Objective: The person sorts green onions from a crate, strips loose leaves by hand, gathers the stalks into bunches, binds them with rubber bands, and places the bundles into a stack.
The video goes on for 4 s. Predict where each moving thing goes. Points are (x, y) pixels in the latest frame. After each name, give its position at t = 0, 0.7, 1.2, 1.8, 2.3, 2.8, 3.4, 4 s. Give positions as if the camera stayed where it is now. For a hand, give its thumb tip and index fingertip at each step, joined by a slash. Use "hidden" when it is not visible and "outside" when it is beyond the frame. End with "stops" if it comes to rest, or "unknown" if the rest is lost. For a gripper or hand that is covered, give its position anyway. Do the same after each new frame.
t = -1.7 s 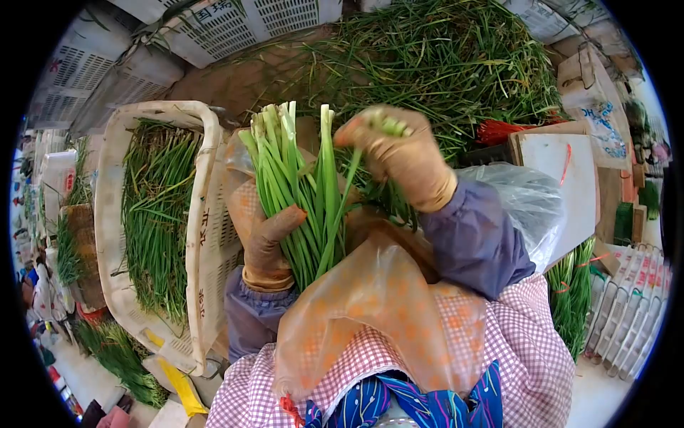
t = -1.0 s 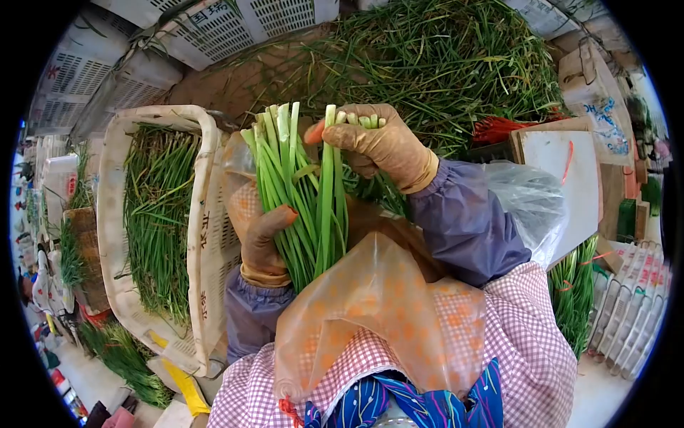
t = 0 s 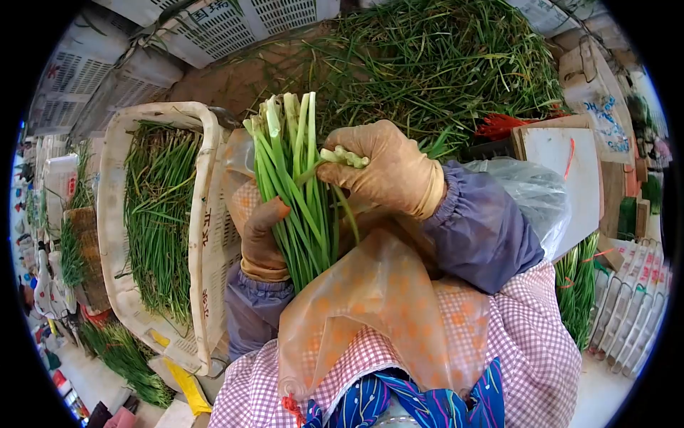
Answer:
bunch of green onions: (294, 184) (312, 188) (318, 188) (325, 192) (311, 189) (286, 188) (283, 186) (289, 184)
bunch of green onions: (358, 169) (444, 108) (419, 230) (476, 188) (514, 79) (465, 72) (385, 154) (370, 171)
left hand: (276, 205)/(312, 172) (298, 203)/(332, 182) (299, 199)/(321, 163) (317, 197)/(325, 164) (304, 203)/(315, 170) (279, 207)/(297, 179) (274, 199)/(296, 168) (288, 199)/(303, 166)
right hand: (320, 176)/(327, 159) (422, 85)/(428, 57) (397, 264)/(401, 252) (604, 189)/(577, 181) (481, 12)/(477, 10) outside (371, 99)/(357, 105) (314, 120)/(311, 119)

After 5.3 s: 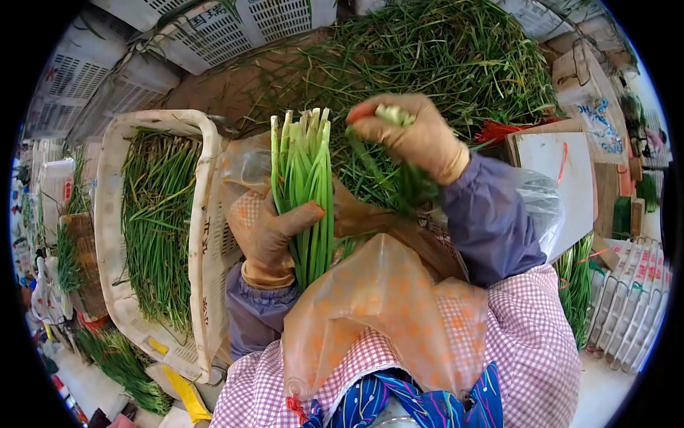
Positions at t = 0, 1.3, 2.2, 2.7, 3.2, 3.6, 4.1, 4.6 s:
bunch of green onions: (305, 190) (289, 189) (311, 190) (286, 199) (272, 197) (289, 202) (283, 204) (284, 200)
bunch of green onions: (398, 171) (380, 178) (384, 177) (425, 131) (442, 141) (394, 180) (442, 156) (388, 174)
left hand: (313, 207)/(319, 180) (307, 184)/(308, 167) (305, 180)/(318, 165) (289, 179)/(301, 166) (256, 186)/(270, 167) (283, 181)/(305, 172) (280, 181)/(298, 166) (300, 183)/(298, 153)
right hand: (361, 124)/(356, 108) (348, 121)/(340, 123) (345, 125)/(337, 117) (460, 59)/(453, 61) (472, 75)/(460, 69) (344, 138)/(336, 124) (412, 84)/(409, 73) (371, 102)/(367, 101)

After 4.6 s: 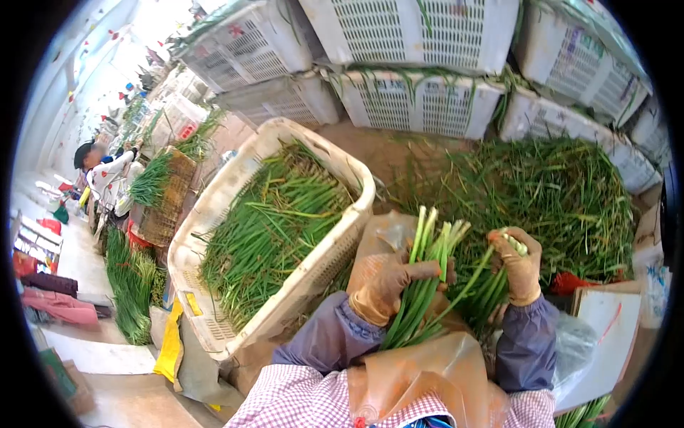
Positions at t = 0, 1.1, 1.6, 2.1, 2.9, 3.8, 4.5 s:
bunch of green onions: (423, 273) (440, 286) (433, 281) (433, 281) (431, 279) (425, 286) (431, 290)
bunch of green onions: (489, 287) (481, 302) (504, 298) (486, 295) (496, 296) (467, 307) (513, 284)
left hand: (442, 268)/(445, 247) (463, 287)/(458, 267) (453, 272)/(449, 268) (444, 272)/(449, 266) (436, 267)/(429, 243) (446, 272)/(448, 259) (442, 274)/(440, 267)
right hand: (501, 234)/(498, 232) (478, 264)/(478, 266) (515, 245)/(512, 234) (480, 249)/(474, 247) (494, 246)/(494, 227) (459, 266)/(457, 251) (519, 231)/(525, 217)

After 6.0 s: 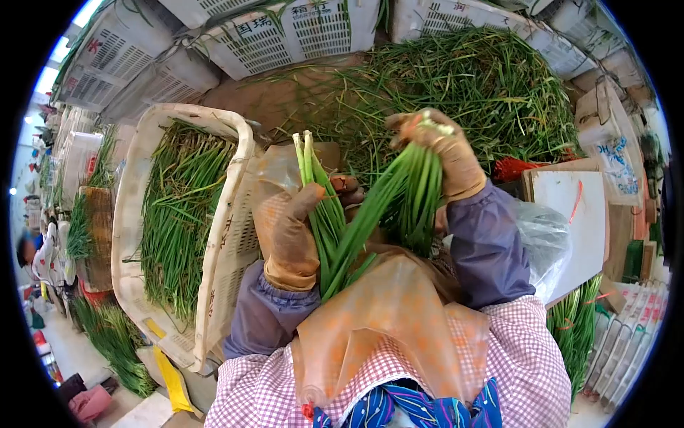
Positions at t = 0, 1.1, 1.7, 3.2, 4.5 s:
bunch of green onions: (325, 214) (340, 212) (345, 213) (342, 216) (358, 221)
bunch of green onions: (415, 187) (410, 196) (392, 212) (414, 216) (421, 219)
left hand: (320, 186)/(345, 178) (353, 195)/(348, 179) (346, 181)/(349, 171) (342, 173)/(344, 170) (379, 177)/(379, 163)
right hand: (410, 133)/(407, 127) (385, 138)/(385, 135) (359, 158)/(355, 156) (378, 163)/(380, 162) (389, 168)/(386, 167)

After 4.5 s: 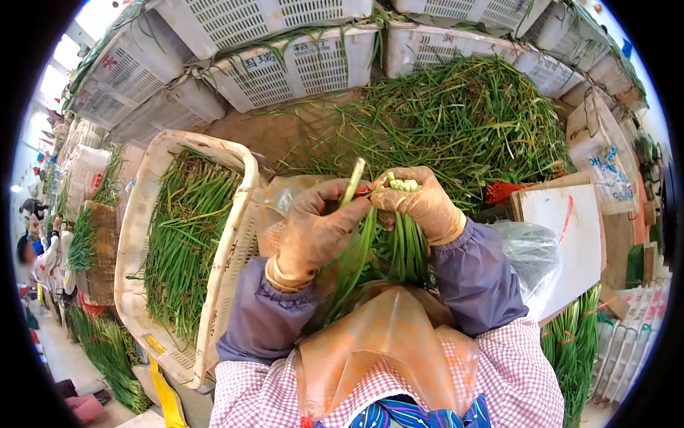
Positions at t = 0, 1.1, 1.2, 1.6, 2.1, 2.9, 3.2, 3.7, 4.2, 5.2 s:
bunch of green onions: (351, 241) (361, 241) (363, 242) (368, 244) (373, 234) hidden hidden hidden hidden hidden
bunch of green onions: (406, 238) (402, 224) (402, 227) (412, 202) (407, 228) (400, 242) (410, 234) (412, 219) (425, 217) (398, 260)
left hand: (368, 202)/(369, 191) (371, 210)/(355, 179) (374, 212)/(357, 179) (378, 223)/(360, 189) (386, 204)/(373, 172) (354, 152)/(351, 152) (358, 166)/(355, 156) (383, 201)/(382, 191) (307, 138)/(308, 142) (340, 197)/(335, 186)
right hand: (377, 194)/(374, 194) (377, 181)/(379, 170) (374, 184)/(376, 175) (414, 142)/(414, 141) (385, 181)/(386, 177) (369, 209)/(371, 202) (383, 196)/(384, 193) (399, 161)/(394, 156) (424, 158)/(417, 161) (401, 238)/(396, 226)

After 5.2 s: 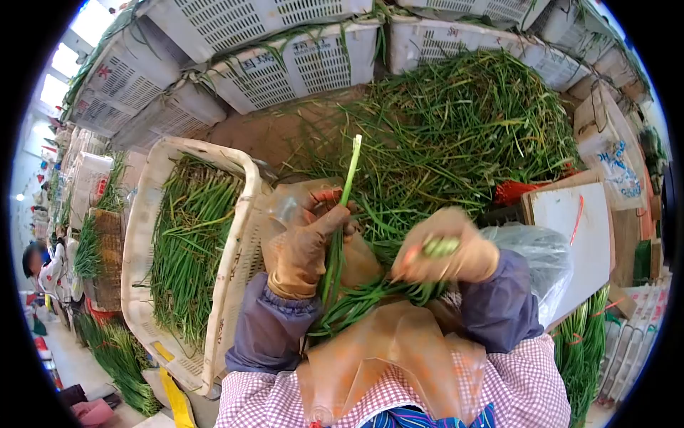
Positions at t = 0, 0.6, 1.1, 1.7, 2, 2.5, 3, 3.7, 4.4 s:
bunch of green onions: (406, 280) (404, 245) (398, 252) (398, 255) (398, 248) (397, 241) (455, 214) (470, 197) (407, 213)
green onion stalk: (340, 214) (367, 213) (356, 231) (355, 231) (356, 234) (360, 239) (325, 224) hidden hidden
left hand: (344, 209)/(338, 196) (367, 226)/(355, 207) (351, 176)/(348, 176) (364, 190)/(361, 182) (354, 197)/(353, 194) (353, 203)/(352, 200) (305, 158)/(306, 154) (494, 221)/(497, 153) (436, 211)/(440, 182)
right hand: (409, 256)/(403, 244) (375, 192)/(376, 187) (362, 208)/(365, 201) (366, 211)/(369, 209) (372, 207)/(369, 194) (373, 199)/(377, 187) (478, 139)/(475, 128) (485, 127)/(482, 97) (419, 157)/(423, 91)

